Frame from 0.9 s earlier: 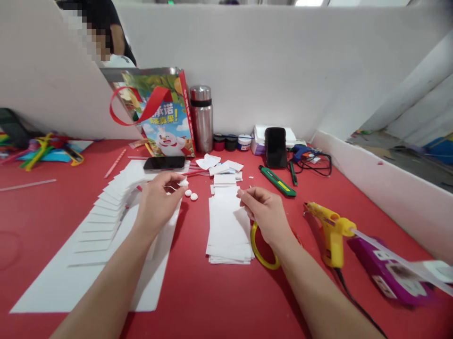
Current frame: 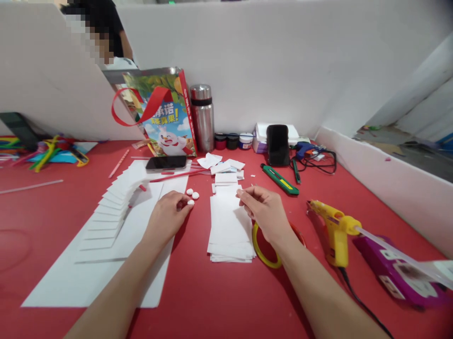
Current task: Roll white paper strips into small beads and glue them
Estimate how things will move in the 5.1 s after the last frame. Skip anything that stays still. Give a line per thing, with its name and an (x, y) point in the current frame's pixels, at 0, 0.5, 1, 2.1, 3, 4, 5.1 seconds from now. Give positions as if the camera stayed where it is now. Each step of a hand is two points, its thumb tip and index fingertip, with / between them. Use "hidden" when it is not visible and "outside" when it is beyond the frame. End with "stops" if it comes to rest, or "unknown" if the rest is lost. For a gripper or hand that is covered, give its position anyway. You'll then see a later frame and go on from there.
small white paper bead: (190, 202) (208, 200) (224, 204) (220, 206) (220, 200) (218, 199) (231, 215)
scissors with yellow and red handles: (265, 224) (265, 224) (265, 224) (265, 224) (265, 224) (266, 215) (260, 240)
left hand: (171, 201)/(172, 202) (186, 202)/(186, 197) (205, 206)/(204, 199) (202, 208)/(201, 204) (200, 202)/(203, 196) (198, 203)/(199, 192) (206, 217)/(207, 210)
right hand: (217, 189)/(221, 199) (213, 192)/(212, 195) (204, 203)/(205, 202) (202, 209)/(203, 210) (211, 198)/(209, 196) (248, 220)/(251, 220) (233, 250)/(241, 224)

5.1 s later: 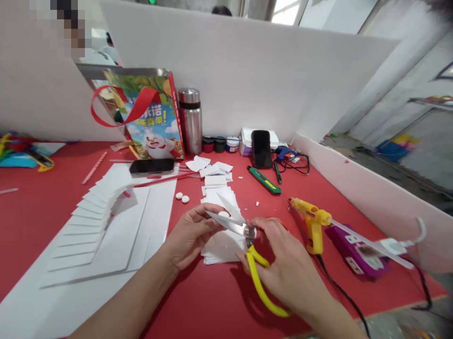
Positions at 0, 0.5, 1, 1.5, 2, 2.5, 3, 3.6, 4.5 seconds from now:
small white paper bead: (224, 215) (223, 216) hidden hidden hidden hidden (219, 210) (174, 202) (177, 201)
scissors with yellow and red handles: (251, 235) (248, 236) (247, 235) (252, 236) (249, 236) (249, 238) (264, 213) (253, 203) (254, 204)
left hand: (201, 218)/(200, 211) (202, 218)/(200, 212) (203, 219)/(201, 214) (204, 219)/(203, 213) (206, 222)/(204, 216) (206, 221)/(204, 217) (194, 210)/(196, 204) (156, 202)/(159, 200) (158, 198)/(162, 198)
right hand: (225, 248)/(232, 222) (227, 247)/(226, 221) (233, 246)/(226, 223) (224, 251)/(228, 224) (219, 253)/(224, 224) (220, 252)/(225, 228) (245, 217)/(250, 216) (236, 209)/(243, 205) (235, 211)/(242, 208)

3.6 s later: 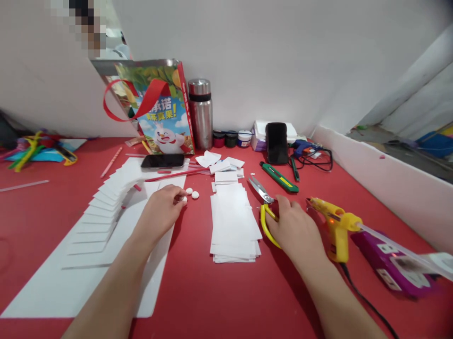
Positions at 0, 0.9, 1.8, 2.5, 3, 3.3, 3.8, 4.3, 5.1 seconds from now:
white paper strip: (234, 216) (234, 216) (234, 216) (234, 216) (234, 216) (234, 216) (238, 222) (245, 219) (237, 211)
left hand: (165, 197)/(169, 196) (168, 194)/(172, 194) (167, 197)/(167, 197) (159, 192)/(169, 182) (163, 192)/(169, 182) (178, 196)/(184, 189) (199, 213)/(209, 202) (214, 238)/(220, 226) (193, 195)/(187, 199)
right hand: (250, 208)/(257, 204) (249, 210)/(256, 207) (249, 210)/(255, 207) (249, 210)/(255, 206) (249, 210)/(255, 206) (250, 208)/(254, 202) (228, 207)/(226, 206) (261, 182)/(250, 173) (219, 193)/(212, 197)

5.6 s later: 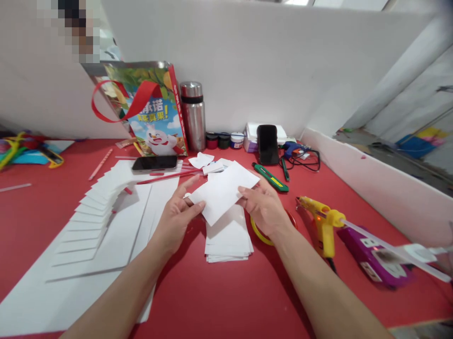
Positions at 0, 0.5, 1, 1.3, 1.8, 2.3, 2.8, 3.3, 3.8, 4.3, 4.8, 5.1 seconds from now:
white paper strip: (224, 192) (222, 198) (229, 218) (229, 221) (234, 226) (233, 234) (229, 222) (233, 223) (230, 225) stops
left hand: (187, 200)/(182, 179) (184, 201)/(188, 194) (185, 198)/(184, 206) (185, 199)/(190, 196) (191, 203)/(193, 203) (195, 208)/(197, 208) (184, 198)/(185, 199) (184, 201)/(189, 197) (177, 197)/(189, 197) (190, 205)/(195, 202) (193, 206)/(197, 203) (190, 204)/(195, 199)
right hand: (220, 188)/(222, 168) (218, 193)/(216, 195) (211, 206)/(212, 208) (206, 206)/(198, 197) (206, 200)/(201, 182) (202, 202)/(202, 207) (203, 204)/(205, 210) (212, 201)/(205, 194) (213, 207)/(200, 206) (213, 209)/(198, 209) (227, 183)/(231, 175) (198, 214)/(200, 203)

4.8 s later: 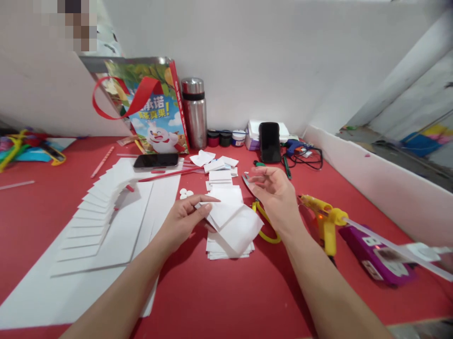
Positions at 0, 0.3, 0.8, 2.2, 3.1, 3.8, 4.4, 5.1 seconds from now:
white paper strip: (233, 224) (229, 224) (232, 223) (234, 226) (233, 224) (226, 225) (233, 224) (226, 203)
left hand: (194, 204)/(198, 201) (192, 202)/(196, 196) (191, 201)/(195, 200) (194, 207)/(196, 203) (197, 210)/(197, 210) (198, 210)/(200, 208) (191, 205)/(196, 200) (182, 198)/(185, 195)
right hand: (229, 181)/(233, 173) (200, 211)/(201, 201) (206, 201)/(203, 209) (215, 215)/(204, 210) (224, 179)/(225, 200) (201, 216)/(198, 212) (205, 211)/(199, 203) (230, 194)/(226, 196)

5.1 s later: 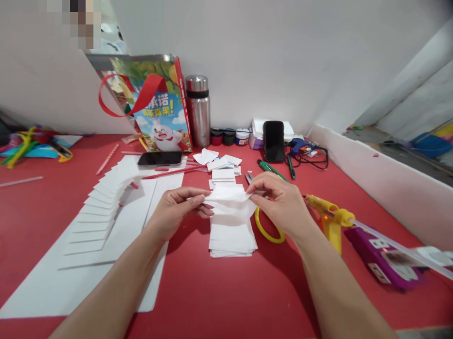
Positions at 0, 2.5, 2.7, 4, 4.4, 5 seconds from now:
white paper strip: (229, 202) (241, 208) (219, 195) (233, 221) (215, 211) (215, 213)
right hand: (234, 193)/(229, 194) (195, 190)/(193, 204) (203, 196)/(200, 203) (204, 213)/(205, 222) (197, 216)/(202, 220) (199, 217)/(203, 221)

